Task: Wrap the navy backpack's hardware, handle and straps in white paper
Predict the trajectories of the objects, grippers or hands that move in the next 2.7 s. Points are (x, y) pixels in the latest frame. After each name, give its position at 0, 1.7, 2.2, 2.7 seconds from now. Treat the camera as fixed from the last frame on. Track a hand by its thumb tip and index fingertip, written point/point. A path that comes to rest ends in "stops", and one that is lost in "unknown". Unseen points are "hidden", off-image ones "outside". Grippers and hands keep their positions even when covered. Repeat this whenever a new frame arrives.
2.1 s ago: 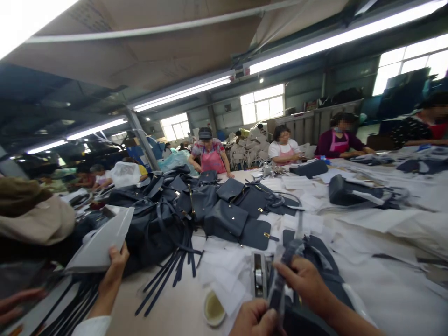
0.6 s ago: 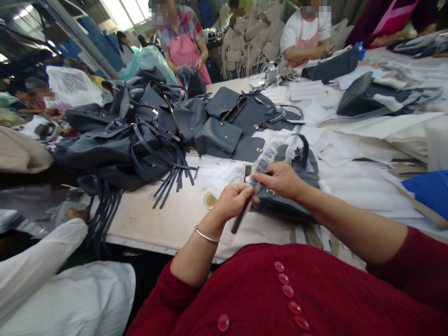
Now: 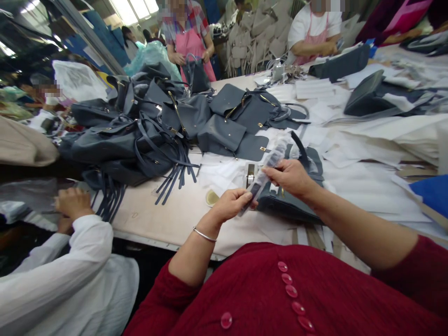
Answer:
navy backpack: (292, 187) (304, 186) (373, 63) (401, 36)
white paper wrap: (270, 165) (333, 198) hidden hidden
right hand: (261, 171)/(269, 182) (324, 182)/(328, 180) unknown

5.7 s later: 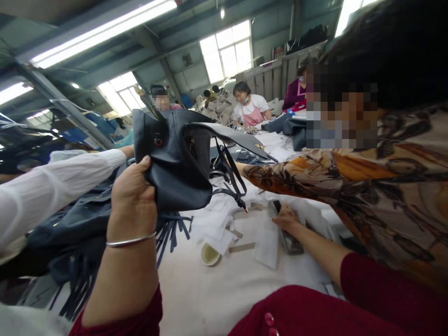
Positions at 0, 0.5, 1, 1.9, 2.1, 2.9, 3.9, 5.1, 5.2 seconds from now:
navy backpack: hidden (212, 208) (211, 219) (261, 233) (261, 238) (260, 248) stops
white paper wrap: hidden hidden hidden hidden hidden hidden (291, 193) (236, 240) (238, 240)
grey tape dispenser: (286, 227) (280, 214) stops
right hand: (275, 218)/(281, 207) (246, 216)/(253, 189) (234, 221)/(232, 221) (250, 79)/(237, 93) (254, 143)/(253, 147) (274, 253)/(274, 253) (297, 191)/(293, 192) (227, 240)/(227, 237) (227, 239)/(227, 237)

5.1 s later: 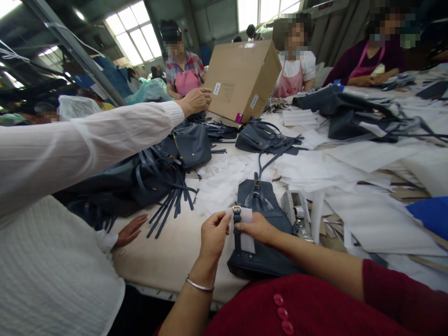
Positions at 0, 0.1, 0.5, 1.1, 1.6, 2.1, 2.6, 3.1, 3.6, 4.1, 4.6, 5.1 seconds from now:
navy backpack: (265, 238) (265, 237) (263, 225) (266, 243) (270, 248) (262, 203) (277, 243) stops
white paper wrap: (244, 230) (247, 231) (241, 228) (250, 226) (239, 222) (245, 223) (250, 225) (248, 220) (246, 220) (245, 222) (248, 220) (256, 220)
grey tape dispenser: (299, 217) (299, 217) (299, 217) (299, 217) (299, 217) (299, 217) (299, 217) (299, 217) (304, 216) (295, 199) stops
left hand: (230, 214)/(230, 215) (229, 213)/(232, 213) (231, 221)/(233, 215) (239, 214)/(247, 212) (239, 213)/(244, 221) (231, 199)/(243, 197) (252, 223)/(253, 231) (251, 221)/(251, 229) (249, 220)/(249, 227) (250, 222)/(249, 229) (251, 222)/(250, 229) (256, 228)/(257, 226)
right hand: (235, 227)/(233, 223) (235, 227)/(234, 223) (235, 224)/(232, 223) (241, 209)/(247, 217) (259, 222)/(242, 209) (250, 226)/(245, 225) (277, 199)/(273, 198) (311, 231)/(308, 231) (301, 239)/(306, 227) (299, 210)/(302, 211) (310, 216)/(308, 220) (300, 226)/(302, 233)

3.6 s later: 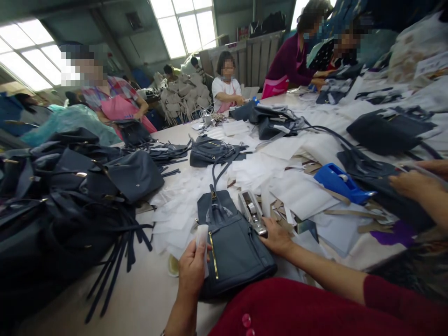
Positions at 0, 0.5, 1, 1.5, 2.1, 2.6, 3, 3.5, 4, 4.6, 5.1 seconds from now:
navy backpack: (232, 247) (232, 250) (233, 249) (233, 251) (231, 251) (230, 253) (228, 259) (230, 258) (229, 256) (235, 245) (235, 244)
white paper wrap: (202, 243) (202, 245) (205, 241) (216, 233) (230, 236) (222, 236) (212, 249) (217, 242) (219, 234) stops
grey tape dispenser: (253, 215) (247, 200) stops
left hand: (204, 242)/(208, 248) (204, 244)/(208, 250) (206, 243)/(210, 249) (212, 247)/(215, 243) (223, 251)/(218, 234) (216, 244)/(220, 236) (203, 247)/(211, 233) (207, 263)/(214, 266) (209, 266)/(215, 255) (210, 255)/(213, 263) (212, 255)/(214, 259)
right hand: (260, 236)/(261, 222) (252, 210)/(255, 209) (259, 212)/(259, 216) (249, 226)/(253, 232) (225, 242)/(232, 249) (221, 238)/(223, 232) (210, 241)/(216, 247) (211, 237)/(214, 240) (207, 255)/(209, 251) (253, 204)/(254, 208) (261, 219)/(262, 224)

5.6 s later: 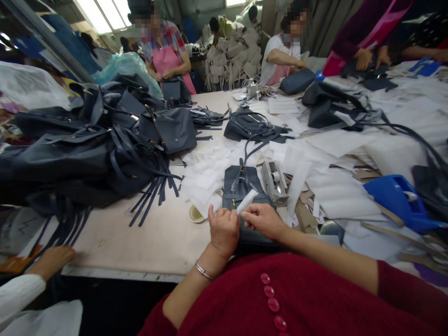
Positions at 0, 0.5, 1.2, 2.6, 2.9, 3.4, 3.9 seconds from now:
white paper wrap: (246, 202) (246, 200) (232, 201) (216, 202) stops
left hand: (238, 216)/(237, 218) (235, 219)/(236, 208) (231, 209)/(233, 218) (275, 211)/(274, 210) (270, 201)/(272, 206) (281, 206)/(281, 202) (280, 200)/(280, 205)
right hand: (242, 213)/(247, 222) (239, 214)/(241, 222) (236, 214)/(239, 221) (265, 233)/(260, 236) (264, 234)/(264, 239) (273, 203)/(272, 198) (277, 190)/(273, 191)

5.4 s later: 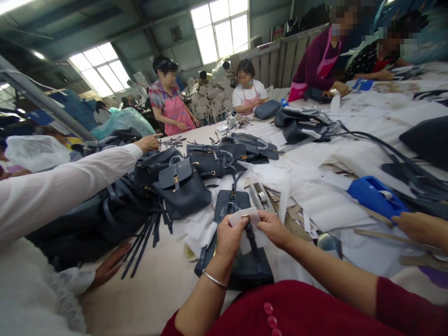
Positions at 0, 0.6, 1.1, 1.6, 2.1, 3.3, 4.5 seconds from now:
navy backpack: (237, 247) (228, 219) (230, 215) (230, 216) (236, 244) (235, 241) (232, 240)
white paper wrap: (245, 219) (243, 224) (252, 219) (250, 221) (249, 231) (254, 230) (263, 227)
left hand: (246, 219)/(241, 218) (245, 228)/(243, 227) (236, 220)/(245, 217) (248, 223)/(252, 222) (250, 221)/(253, 226) (255, 226)/(257, 233) (260, 232)/(261, 237)
right hand: (255, 226)/(245, 218) (250, 229)/(241, 226) (251, 222)/(245, 222) (249, 226)/(250, 231) (254, 221)/(252, 225) (268, 203)/(270, 207) (261, 224)/(268, 233)

